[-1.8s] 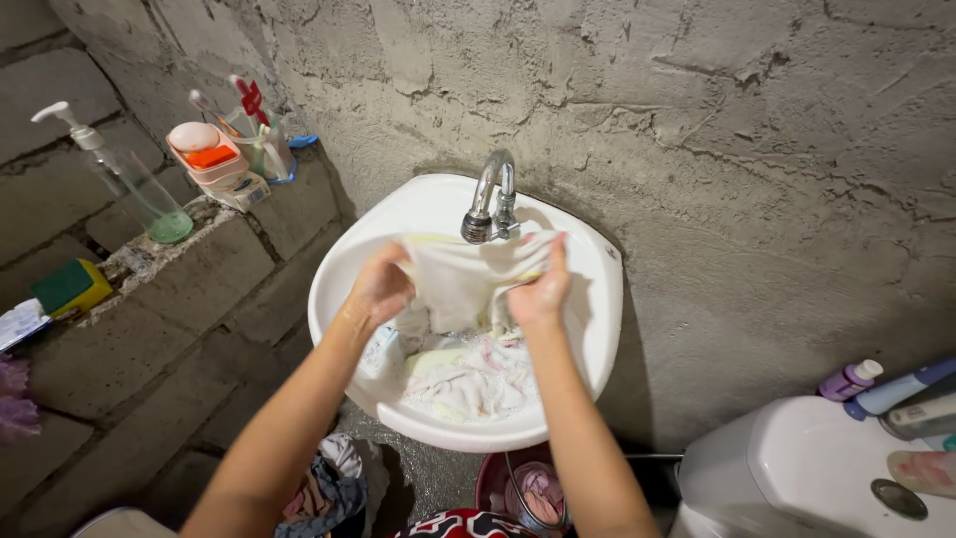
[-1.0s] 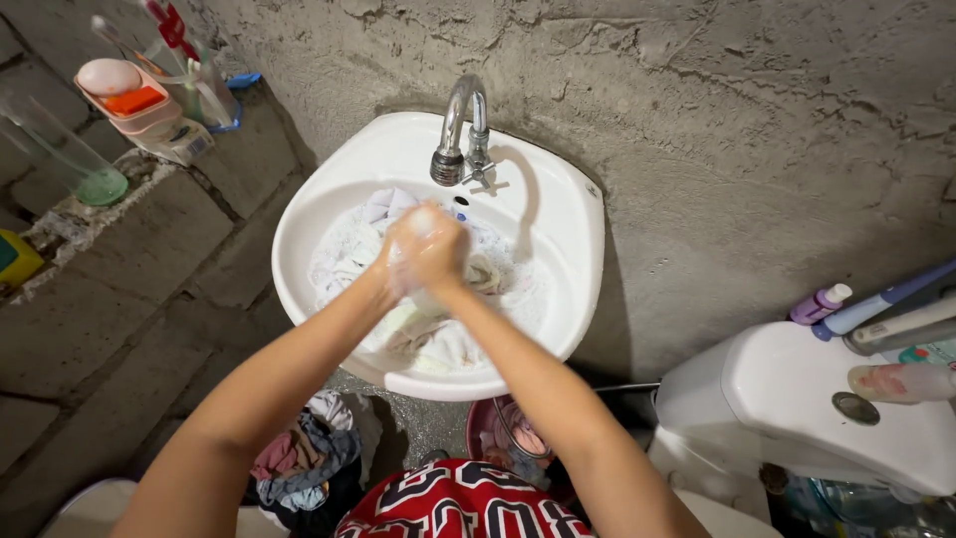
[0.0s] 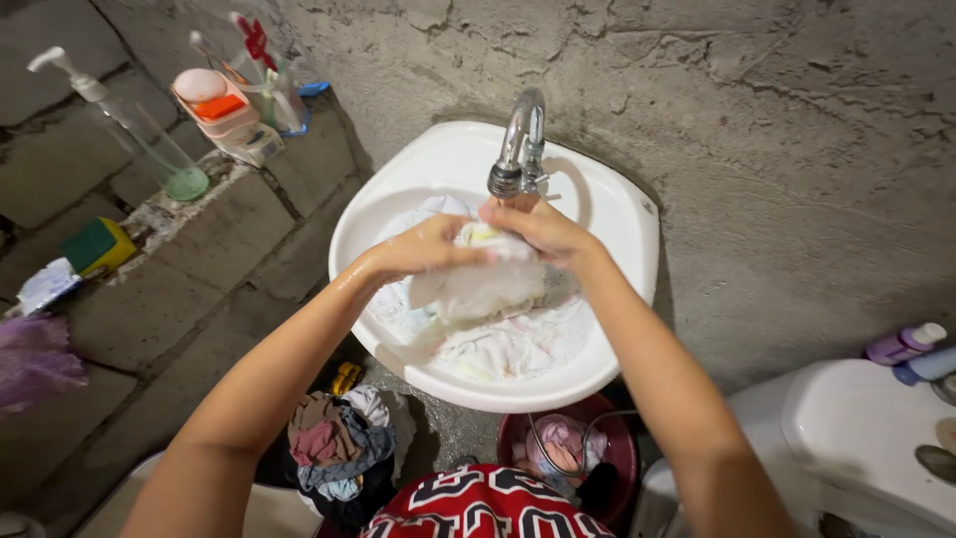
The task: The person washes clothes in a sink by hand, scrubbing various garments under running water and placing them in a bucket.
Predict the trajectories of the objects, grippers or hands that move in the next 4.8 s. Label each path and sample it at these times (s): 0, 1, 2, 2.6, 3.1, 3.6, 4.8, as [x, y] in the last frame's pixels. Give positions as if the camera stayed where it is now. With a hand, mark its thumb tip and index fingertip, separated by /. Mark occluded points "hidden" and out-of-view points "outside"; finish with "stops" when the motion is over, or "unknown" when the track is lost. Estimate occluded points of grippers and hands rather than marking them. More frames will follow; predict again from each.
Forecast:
white garment with yellow trim: [481, 278] [477, 265] [481, 292] [490, 282] [456, 256] [487, 279] [475, 249]
left hand: [483, 248]/[489, 235] [429, 260]/[430, 246] [486, 222]/[494, 225] [481, 230]/[479, 245] [398, 209]/[421, 196] [486, 224]/[500, 230] [435, 208]/[461, 211]
right hand: [490, 212]/[485, 217] [526, 258]/[529, 248] [494, 225]/[485, 233] [511, 199]/[514, 203] [514, 275]/[526, 252] [487, 217]/[487, 225] [550, 206]/[523, 192]

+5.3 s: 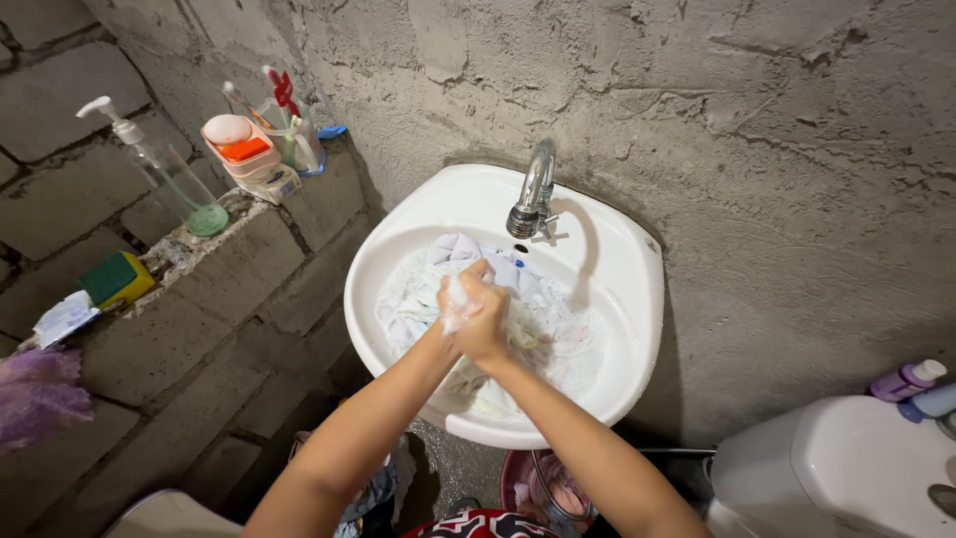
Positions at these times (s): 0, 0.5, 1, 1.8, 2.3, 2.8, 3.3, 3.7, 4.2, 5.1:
white garment with yellow trim: [478, 323] [506, 296] [498, 317] [498, 305] [409, 257] [422, 290] stops
white garment with pink trim: [500, 395] [500, 395] [500, 395] [500, 395] [505, 376] [536, 300] [512, 312] [527, 303] [519, 304] [487, 312]
left hand: [484, 263]/[504, 265] [484, 283]/[491, 276] [499, 259]/[510, 256] [509, 279]/[508, 276] [393, 217]/[380, 195] [528, 328]/[534, 294] [502, 258]/[522, 262] [501, 290]/[488, 269] [480, 266]/[477, 265] [471, 236]/[481, 234]
right hand: [457, 286]/[469, 267] [547, 256]/[540, 248] [481, 275]/[480, 272] [527, 227]/[528, 232] [525, 341]/[537, 333] [545, 264]/[546, 263] [509, 269]/[511, 268] [542, 243]/[534, 254] [535, 272]/[542, 255] [481, 271]/[487, 264]

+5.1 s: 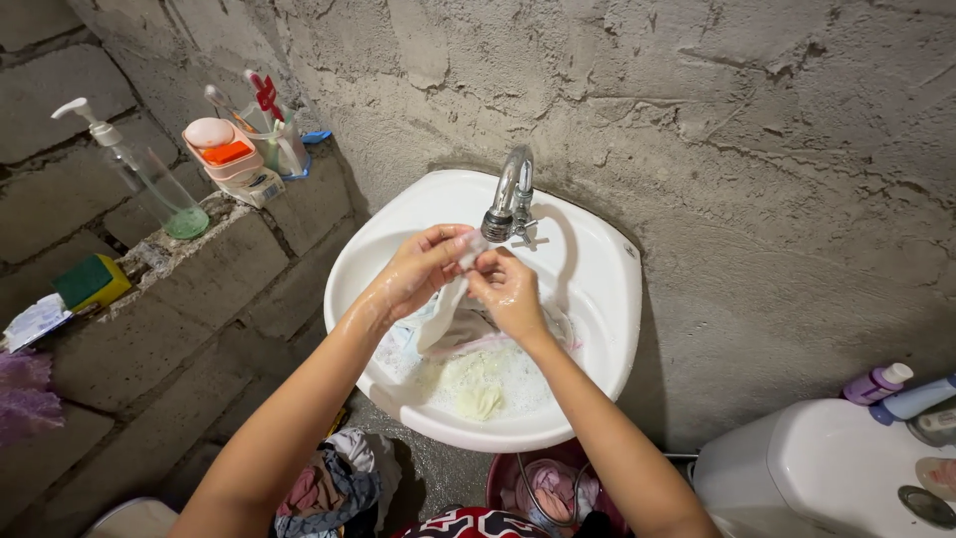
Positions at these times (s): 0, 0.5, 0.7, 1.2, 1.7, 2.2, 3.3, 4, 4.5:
white garment with pink trim: [460, 302] [463, 317] [468, 316] [463, 317] [463, 339] [468, 313] [430, 327] [478, 309] [465, 296]
left hand: [457, 240]/[467, 238] [474, 280]/[468, 281] [475, 284]/[473, 280] [445, 292]/[443, 282] [467, 311]/[470, 302] [444, 256]/[450, 260] [418, 303]/[427, 294] [428, 278]/[437, 249] [410, 238]/[436, 234]
right hand: [467, 274]/[473, 268] [486, 270]/[482, 270] [485, 274]/[481, 274] [498, 284]/[492, 287] [499, 328]/[504, 325] [536, 300]/[538, 295] [453, 320]/[450, 297] [528, 252]/[519, 258] [535, 270]/[525, 261]

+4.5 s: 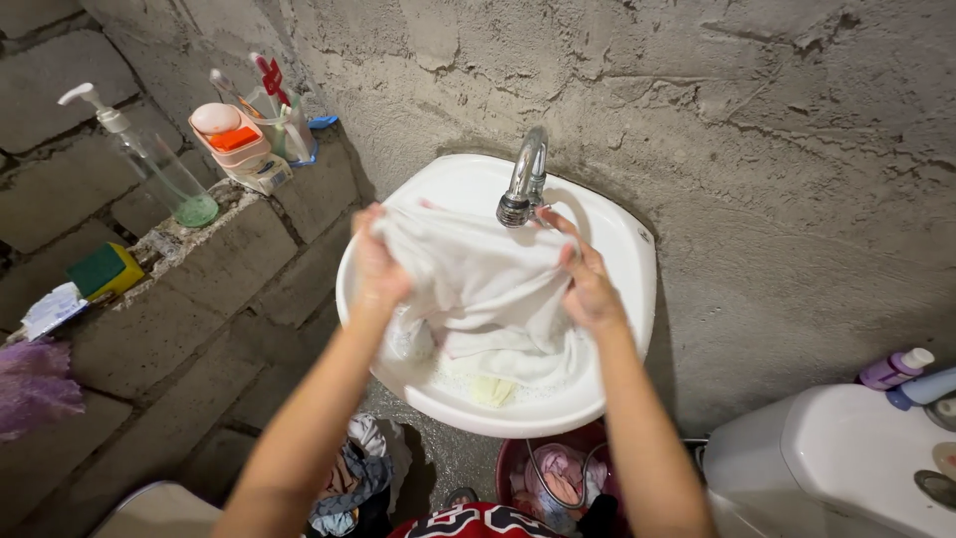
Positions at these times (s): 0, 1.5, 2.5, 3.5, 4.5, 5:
white garment with pink trim: [481, 287] [503, 299] [512, 301] [498, 322] [496, 305] [498, 307]
left hand: [423, 227]/[450, 222] [503, 247]/[513, 249] [502, 296]/[510, 290] [504, 273]/[516, 267] [495, 228]/[522, 237] [509, 251]/[512, 248]
right hand: [550, 259]/[540, 250] [518, 252]/[511, 253] [509, 237]/[511, 227] [481, 267]/[491, 267] [484, 257]/[489, 256] [485, 252]/[496, 247]

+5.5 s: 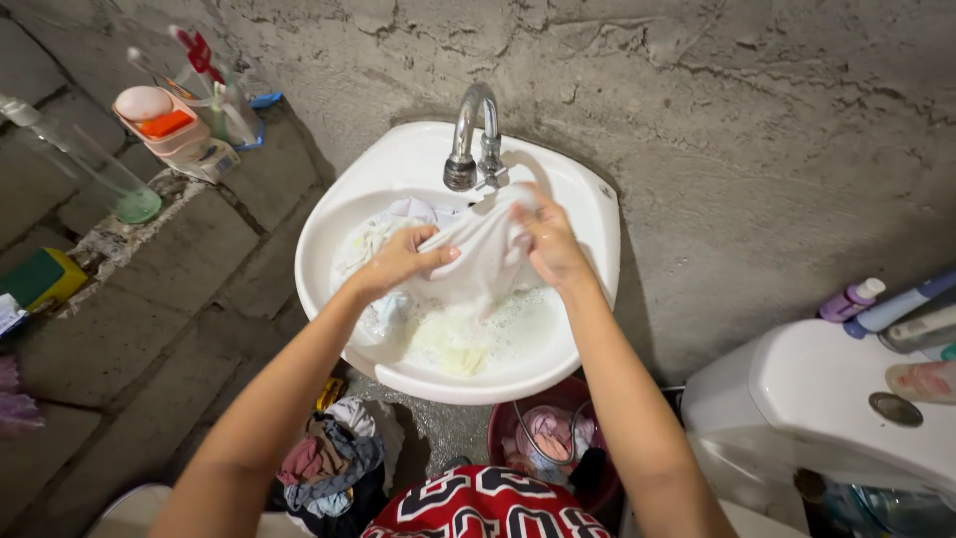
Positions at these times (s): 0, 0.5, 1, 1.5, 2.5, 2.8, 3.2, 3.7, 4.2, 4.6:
white garment with pink trim: [481, 254] [472, 281] [476, 276] [451, 274] [420, 240] [450, 258] [452, 269] [450, 264] [458, 273] [461, 275]
left hand: [453, 253]/[451, 246] [469, 232]/[488, 239] [468, 240]/[488, 248] [435, 230]/[434, 231] [391, 202]/[401, 191] [437, 229]/[451, 216] [463, 229]/[473, 229] [444, 211]/[455, 213] [456, 227]/[471, 213] [466, 242]/[472, 238]
right hand: [516, 206]/[507, 194] [481, 215]/[488, 207] [460, 230]/[469, 225] [473, 226]/[476, 232] [490, 294]/[497, 270] [473, 225]/[453, 225] [430, 244]/[438, 244] [482, 244]/[473, 241] [442, 233]/[441, 222] [416, 246]/[427, 236]

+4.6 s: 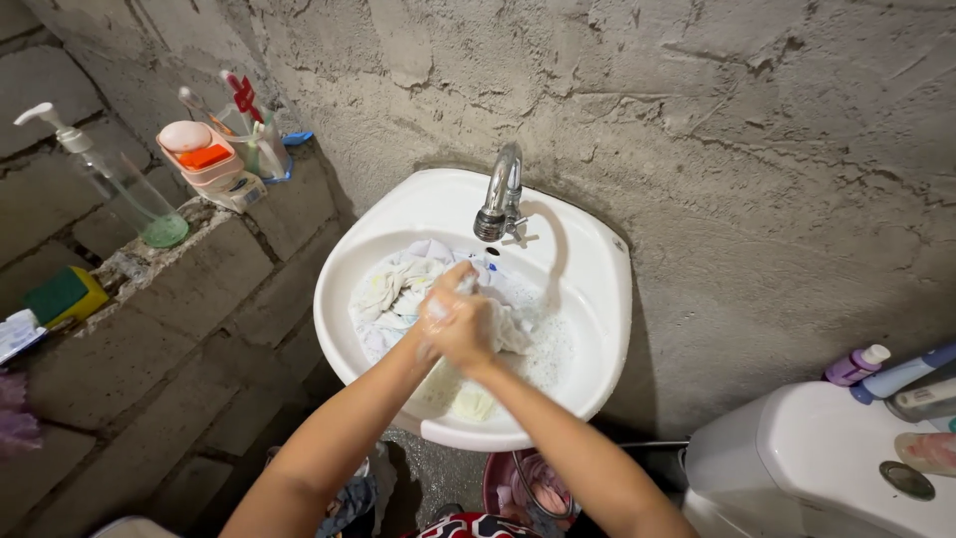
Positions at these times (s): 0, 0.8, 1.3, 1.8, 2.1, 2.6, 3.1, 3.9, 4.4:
white garment with pink trim: [481, 320] [481, 304] [493, 306] [502, 322] [529, 315] [443, 277] [407, 299] stops
pale yellow garment: [466, 399] [466, 399] [466, 399] [466, 399] [466, 399] [466, 399] [479, 369] [513, 338] [516, 313]
left hand: [485, 287]/[491, 283] [471, 267]/[473, 263] [490, 264]/[499, 263] [470, 259]/[475, 268] [522, 306]/[497, 261] [431, 240]/[438, 208] [433, 307]/[415, 279] [508, 289]/[525, 286] [450, 292]/[447, 305]
right hand: [439, 290]/[450, 280] [520, 265]/[516, 263] [462, 273]/[464, 274] [485, 252]/[494, 259] [511, 250]/[505, 244] [511, 316]/[510, 314] [497, 363]/[486, 355] [502, 290]/[506, 286] [571, 249]/[560, 253]

